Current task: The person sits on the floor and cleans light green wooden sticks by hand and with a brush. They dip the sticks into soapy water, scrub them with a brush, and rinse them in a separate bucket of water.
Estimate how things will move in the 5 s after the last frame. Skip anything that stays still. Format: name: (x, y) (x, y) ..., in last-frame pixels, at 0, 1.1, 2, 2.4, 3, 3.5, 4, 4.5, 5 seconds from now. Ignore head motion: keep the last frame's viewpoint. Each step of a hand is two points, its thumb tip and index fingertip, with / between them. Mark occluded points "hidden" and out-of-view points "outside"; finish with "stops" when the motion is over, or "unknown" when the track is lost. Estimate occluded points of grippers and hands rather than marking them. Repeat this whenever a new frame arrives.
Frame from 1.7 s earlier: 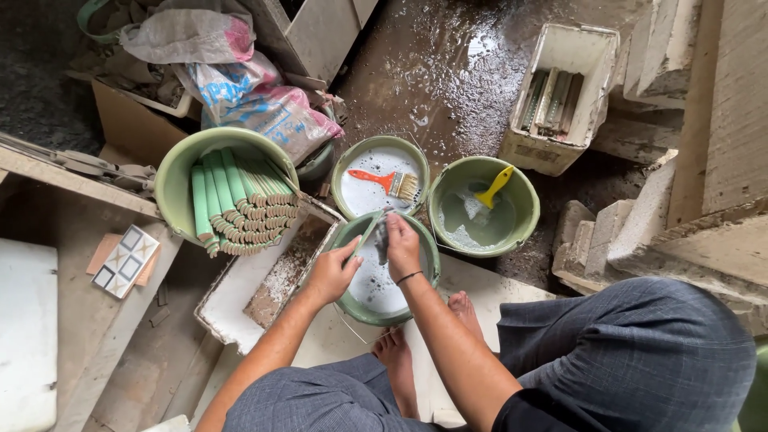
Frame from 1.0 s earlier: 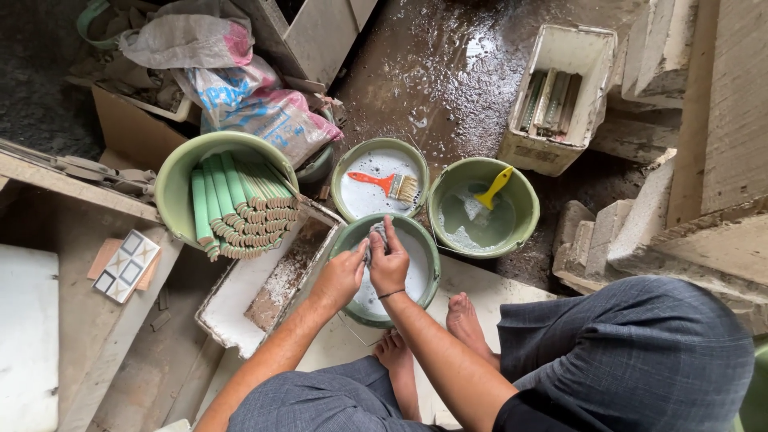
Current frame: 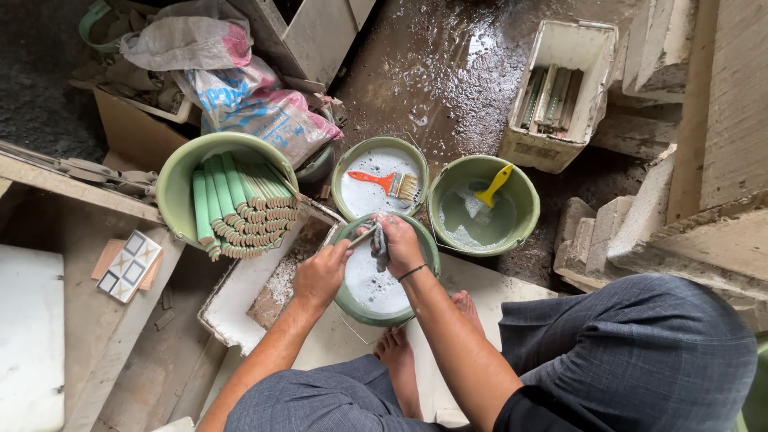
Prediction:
light green stick: (361, 238) (365, 247) (354, 281) (360, 240) (374, 249) (367, 243) (321, 215) (292, 201) (431, 155)
gray scrubbing cloth: (379, 246) (387, 249) (386, 246) (370, 238) (392, 234) (370, 236) (346, 247) (376, 262) (376, 262)
left hand: (352, 252)/(347, 243) (360, 255)/(352, 262) (365, 259)/(376, 273) (355, 251)/(356, 270) (373, 266)/(361, 277) (365, 259)/(369, 277) (334, 230)/(339, 235) (247, 175)/(266, 171) (442, 147)/(450, 140)
right hand: (379, 215)/(373, 218) (392, 216)/(388, 228) (380, 215)/(381, 230) (355, 228)/(354, 233) (404, 210)/(387, 218) (354, 232)/(359, 235) (336, 263)/(348, 251) (383, 232)/(384, 231) (474, 197)/(489, 192)

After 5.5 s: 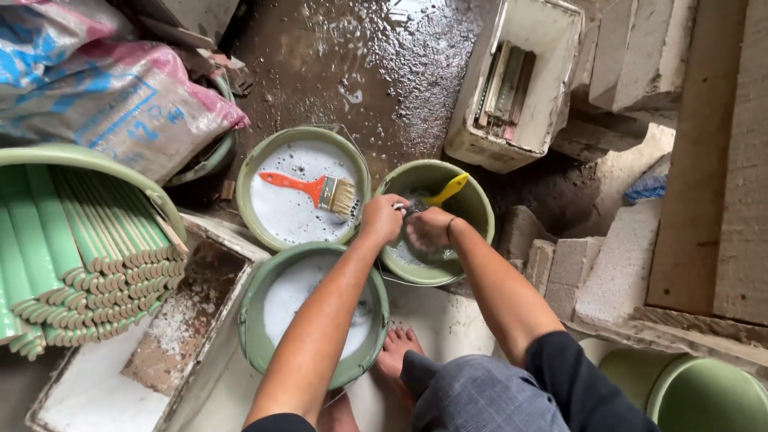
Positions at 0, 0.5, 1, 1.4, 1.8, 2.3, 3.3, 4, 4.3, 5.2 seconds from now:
light green stick: (401, 208) (414, 221) (406, 213) (417, 226) (417, 225) (412, 218) (410, 213) (417, 224) (415, 220) (414, 215)
yellow-handled paintbrush: (440, 196) (440, 196) (440, 196) (440, 196) (440, 196) (440, 196) (466, 209) (404, 186) (310, 219) (310, 219)
left hand: (404, 214)/(410, 206) (423, 231)/(425, 221) (409, 224)/(414, 212) (416, 232)/(422, 229) (424, 233)/(426, 218) (406, 227)/(421, 216) (413, 220)/(415, 216) (421, 224)/(426, 221) (418, 222)/(422, 216) (412, 224)/(422, 217)
right hand: (412, 221)/(408, 231) (421, 213)/(412, 219) (420, 233)/(419, 240) (430, 214)/(418, 201) (417, 237)/(426, 243) (431, 214)/(417, 211) (467, 199)/(471, 192) (406, 166)/(410, 150) (423, 177)/(409, 169) (436, 192)/(428, 189)

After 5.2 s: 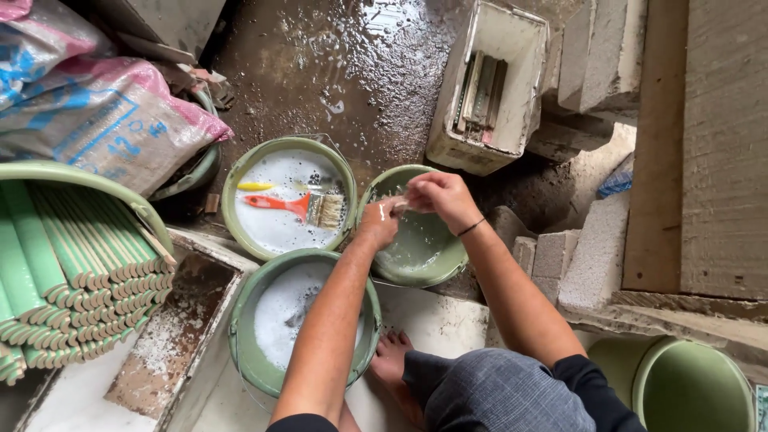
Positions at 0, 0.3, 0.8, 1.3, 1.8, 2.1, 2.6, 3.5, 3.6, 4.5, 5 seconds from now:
left hand: (395, 218)/(404, 211) (388, 216)/(397, 206) (398, 221)/(401, 203) (396, 217)/(393, 209) (388, 220)/(398, 208) (380, 216)/(389, 193) (396, 210)/(395, 204) (401, 218)/(404, 214) (402, 218)/(404, 214) (394, 214)/(390, 209) (395, 205)/(400, 192)
right hand: (416, 184)/(407, 182) (415, 211)/(412, 214) (396, 196)/(384, 189) (407, 212)/(403, 208) (417, 189)/(411, 187) (408, 198)/(402, 205) (415, 199)/(412, 202) (406, 190)/(405, 185) (423, 178)/(420, 176) (406, 194)/(405, 205) (416, 189)/(409, 186)

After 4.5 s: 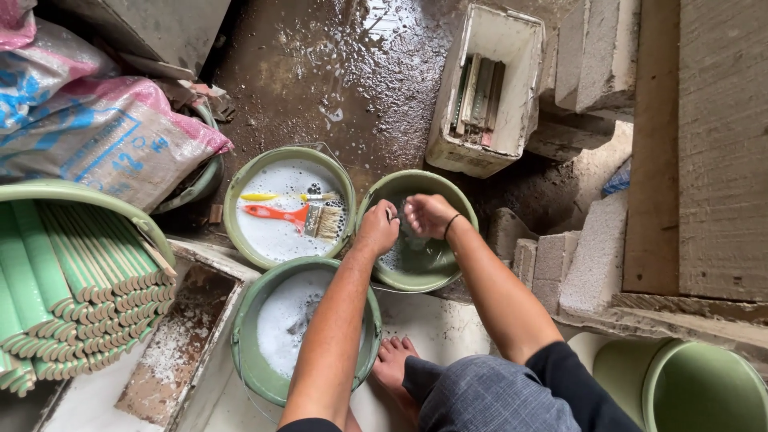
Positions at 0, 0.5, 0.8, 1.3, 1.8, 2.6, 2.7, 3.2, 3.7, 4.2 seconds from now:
left hand: (397, 221)/(393, 216) (398, 212)/(403, 198) (394, 209)/(387, 199) (388, 211)/(393, 187) (388, 208)/(389, 199) (391, 215)/(375, 184) (390, 224)/(380, 188) (389, 208)/(395, 186) (398, 215)/(394, 186) (382, 202)/(382, 188)
right hand: (409, 200)/(408, 211) (419, 195)/(412, 192) (409, 195)/(405, 205) (421, 200)/(417, 199) (395, 193)/(385, 191) (408, 193)/(405, 205) (400, 193)/(387, 197) (410, 209)/(410, 211) (393, 192)/(379, 195) (418, 210)/(416, 211)

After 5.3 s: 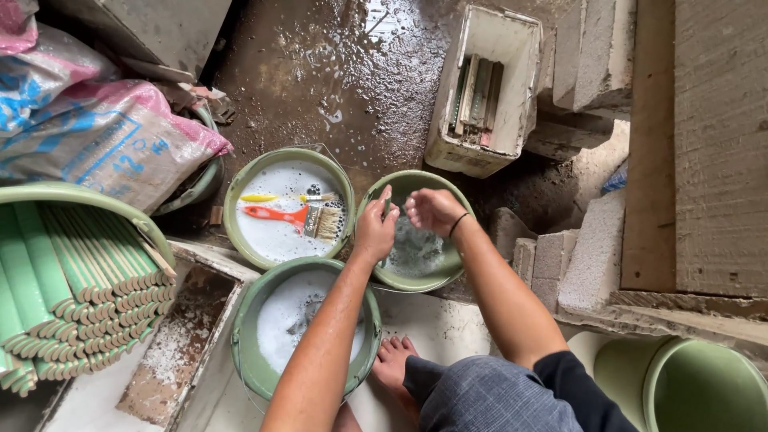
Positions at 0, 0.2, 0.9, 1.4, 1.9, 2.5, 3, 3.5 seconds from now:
light green stick: (386, 214) (385, 221) (382, 213) (406, 218) (386, 220) (395, 212) (396, 219) (384, 216)
left hand: (396, 214)/(393, 192) (393, 207)/(393, 194) (393, 213)/(371, 184) (402, 212)/(404, 191) (389, 209)/(389, 194) (401, 217)/(398, 193) (412, 216)/(405, 217) (382, 210)/(384, 189)
right hand: (410, 196)/(405, 205) (402, 189)/(389, 191) (411, 201)/(410, 207) (418, 176)/(408, 172) (410, 185)/(406, 197) (413, 215)/(416, 218) (399, 191)/(389, 180) (409, 196)/(406, 207)

